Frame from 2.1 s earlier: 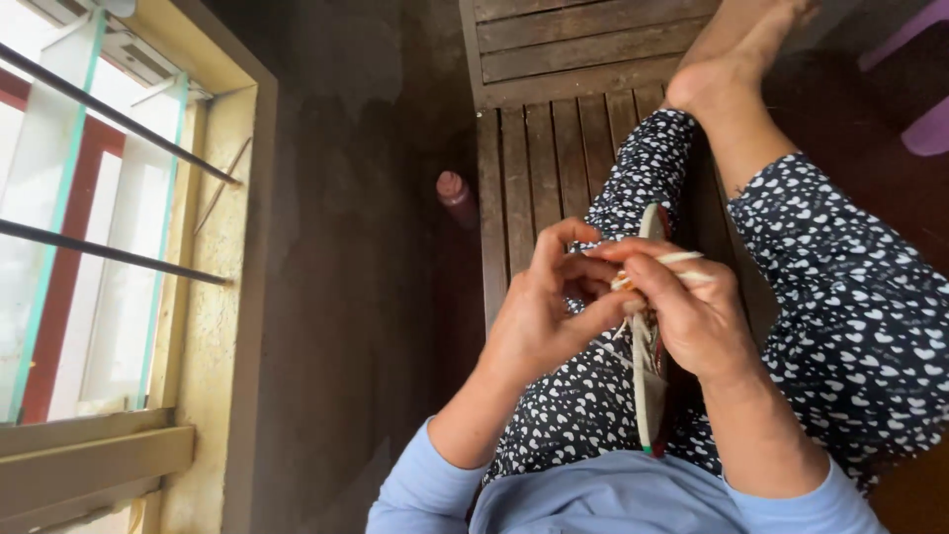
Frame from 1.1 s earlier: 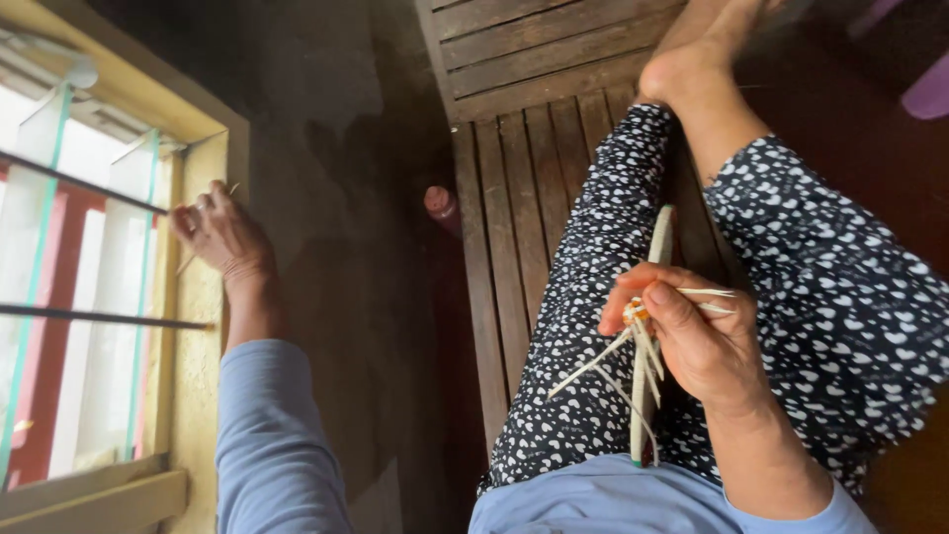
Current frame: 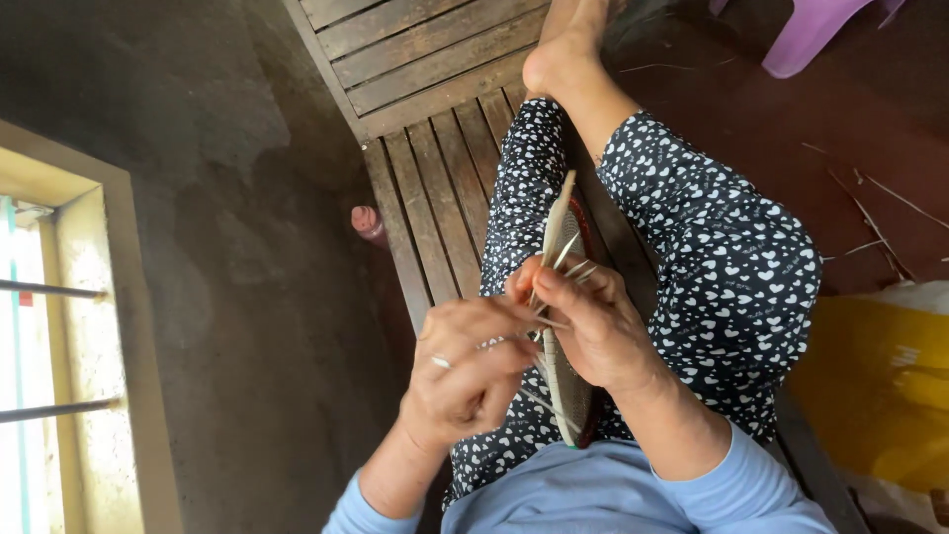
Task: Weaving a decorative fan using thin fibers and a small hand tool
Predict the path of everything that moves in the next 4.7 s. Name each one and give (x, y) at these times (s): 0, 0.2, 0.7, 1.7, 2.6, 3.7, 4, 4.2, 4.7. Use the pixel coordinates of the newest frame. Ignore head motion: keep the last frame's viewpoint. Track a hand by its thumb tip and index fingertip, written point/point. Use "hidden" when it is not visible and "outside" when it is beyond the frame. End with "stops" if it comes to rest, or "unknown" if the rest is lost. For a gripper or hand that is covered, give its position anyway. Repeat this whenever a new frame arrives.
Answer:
woven red, cream and green fan: (566, 334) (570, 334) (568, 327) (559, 293) (546, 304) (602, 230) (569, 208) (555, 200) (476, 227)
thin pointed wooden tool: (553, 240) (557, 257) (584, 244) (524, 395) (742, 247) (693, 161) (774, 170) (690, 225) (424, 399)
left hand: (504, 346)/(531, 357) (499, 357)/(504, 321) (509, 350)/(510, 324) (485, 358)/(492, 335) (271, 399)/(213, 357) (469, 312)/(469, 302) (442, 283)/(441, 266) (452, 308)/(450, 292) (386, 366)/(380, 361)
right hand: (544, 274)/(521, 291) (554, 276)/(532, 290) (571, 269)/(545, 281) (499, 385)/(512, 394) (694, 240)/(744, 197) (663, 189)/(659, 186) (731, 165)/(712, 185) (496, 306)/(509, 326) (394, 386)/(406, 391)

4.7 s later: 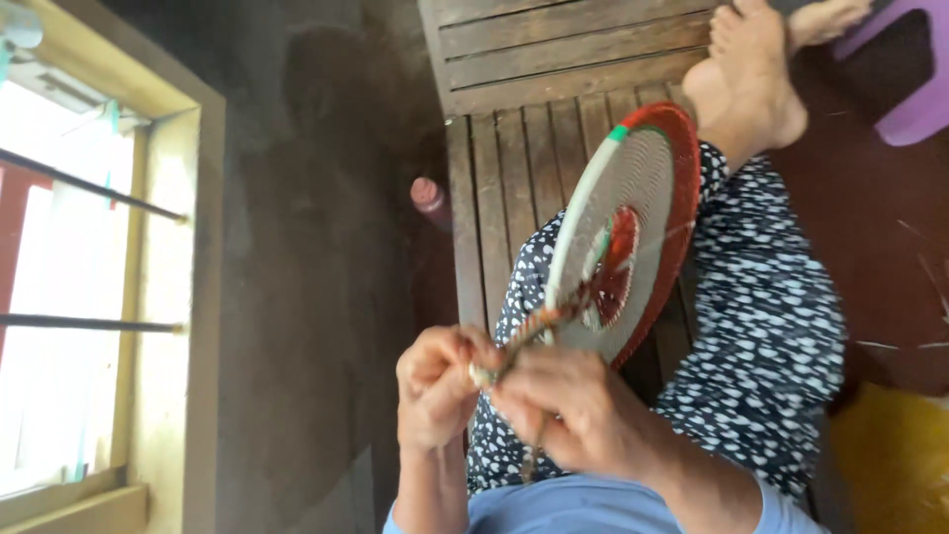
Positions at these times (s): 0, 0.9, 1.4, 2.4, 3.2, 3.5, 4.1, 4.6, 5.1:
woven red, cream and green fan: (615, 249) (634, 283) (634, 277) (615, 281) (633, 276) (639, 276) (631, 273) (646, 269) (842, 424)
thin pointed wooden tool: (538, 435) (543, 392) (569, 412) hidden (517, 383) (572, 375) (566, 383) (582, 343) hidden
left hand: (473, 375)/(464, 366) (506, 343)/(512, 332) (500, 359)/(495, 356) (450, 360)/(442, 348) (475, 395)/(470, 383) (485, 414)/(482, 404) (503, 421)/(484, 400) (481, 368)/(475, 357) (592, 279)/(603, 257)
right hand: (503, 409)/(502, 412) (513, 360)/(507, 367) (525, 386)/(521, 377) (510, 351)/(467, 338) (544, 380)/(527, 373) (534, 387)/(517, 379) (533, 392)/(513, 380) (586, 375)/(571, 350) (685, 370)/(666, 327)

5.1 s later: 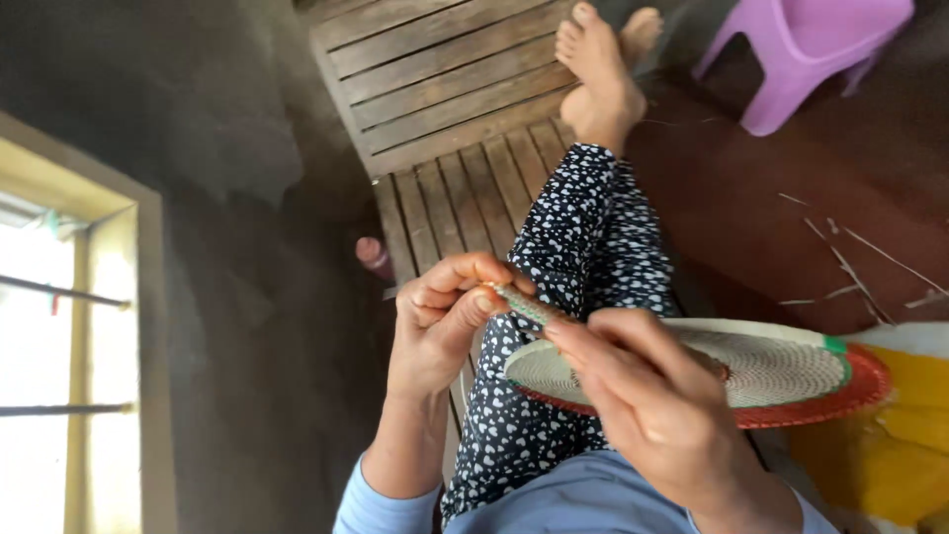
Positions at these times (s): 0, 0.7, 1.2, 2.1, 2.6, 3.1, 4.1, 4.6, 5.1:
woven red, cream and green fan: (704, 371) (726, 369) (722, 374) (717, 360) (715, 352) (710, 347) (706, 341) (715, 343) (719, 337)
right hand: (582, 356)/(554, 323) (576, 324)/(534, 284) (566, 332)/(533, 297) (573, 327)/(531, 291) (569, 332)/(530, 290) (542, 319)/(523, 289) (549, 312)/(519, 300) (546, 313)/(519, 300) (546, 323)/(517, 298)

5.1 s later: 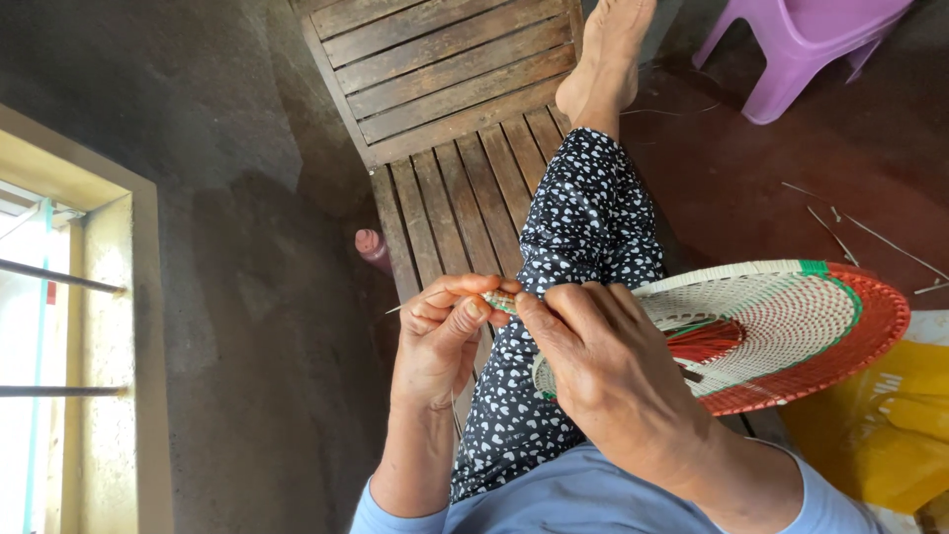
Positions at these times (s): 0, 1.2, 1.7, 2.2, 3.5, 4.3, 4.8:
woven red, cream and green fan: (721, 338) (670, 304) (645, 306) (629, 306) (644, 310) (651, 303) (658, 302)
left hand: (483, 305)/(493, 283) (482, 329)/(480, 304) (460, 340)/(472, 305) (473, 344)/(482, 338) (477, 321)/(466, 331) (473, 313)/(458, 328) (471, 314)/(457, 330)
right hand: (545, 323)/(515, 298) (508, 318)/(499, 324) (498, 334)/(494, 323) (501, 339)/(496, 327) (495, 336)/(493, 327) (488, 321)/(502, 327) (488, 320)/(507, 328)

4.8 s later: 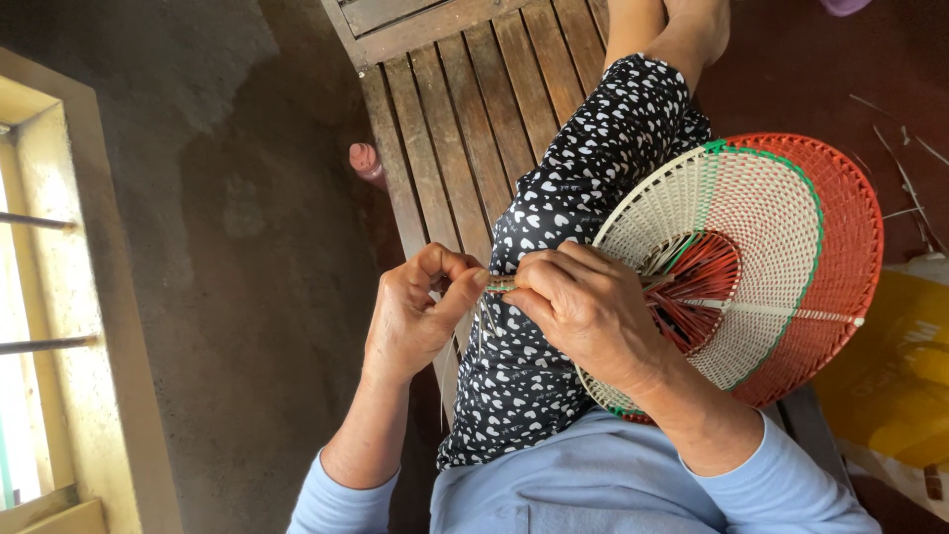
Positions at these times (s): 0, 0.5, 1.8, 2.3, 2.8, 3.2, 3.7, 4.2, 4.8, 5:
woven red, cream and green fan: (725, 276) (729, 278) (708, 293) (701, 296) (698, 295) (696, 296) (674, 296) (661, 293) (647, 293) (643, 295)
left hand: (482, 273)/(464, 291) (502, 270)/(479, 285) (491, 269)/(488, 269) (508, 295)/(494, 262) (517, 296)/(478, 235) (526, 296)/(486, 248) (458, 278)/(504, 268) (504, 306)/(515, 271) (533, 326)/(532, 292) (522, 323)/(542, 303)
right hand: (504, 284)/(526, 296) (516, 289)/(516, 269) (516, 290)/(518, 270) (522, 289)/(516, 275) (525, 284)/(527, 286) (581, 288)/(585, 292) (531, 320)/(527, 330) (539, 323)/(527, 324) (560, 339)/(558, 349) (583, 351)/(584, 361)

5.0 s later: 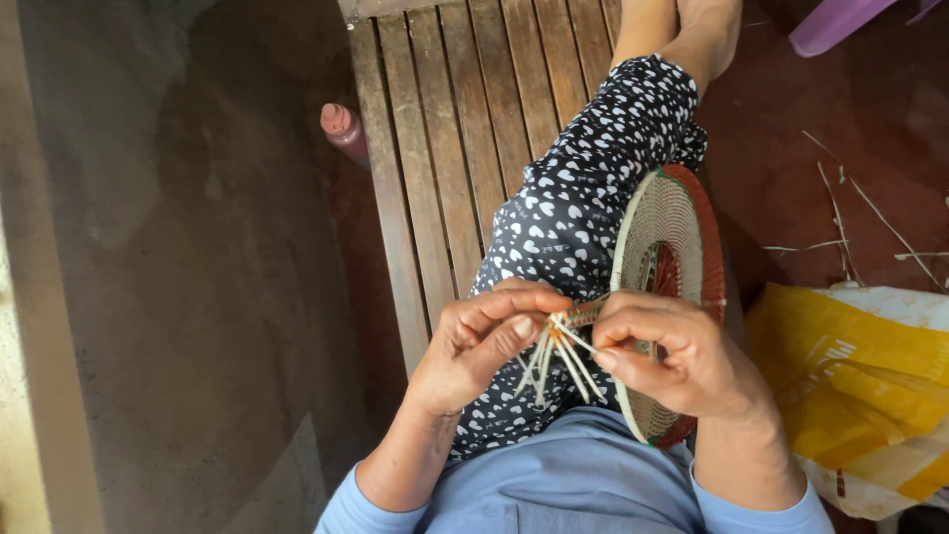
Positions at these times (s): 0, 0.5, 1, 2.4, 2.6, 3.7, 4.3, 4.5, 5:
woven red, cream and green fan: (666, 301) (678, 304) (710, 306) (682, 300) (683, 300) (695, 306) (687, 314) (688, 313) (675, 325)
left hand: (534, 319)/(556, 301) (577, 362)/(582, 312) (543, 326)/(539, 300) (444, 288)/(456, 279) (444, 288)/(456, 280) (463, 298)/(466, 279) (473, 300)/(474, 270) (481, 300)/(483, 278) (523, 335)/(508, 292)
right hand: (597, 353)/(596, 364) (620, 359)/(621, 371) (596, 343)/(589, 353) (518, 304)/(488, 290) (518, 307)/(487, 292) (513, 307)/(501, 300) (526, 309)/(519, 303) (526, 308)/(527, 305) (550, 325)/(558, 324)

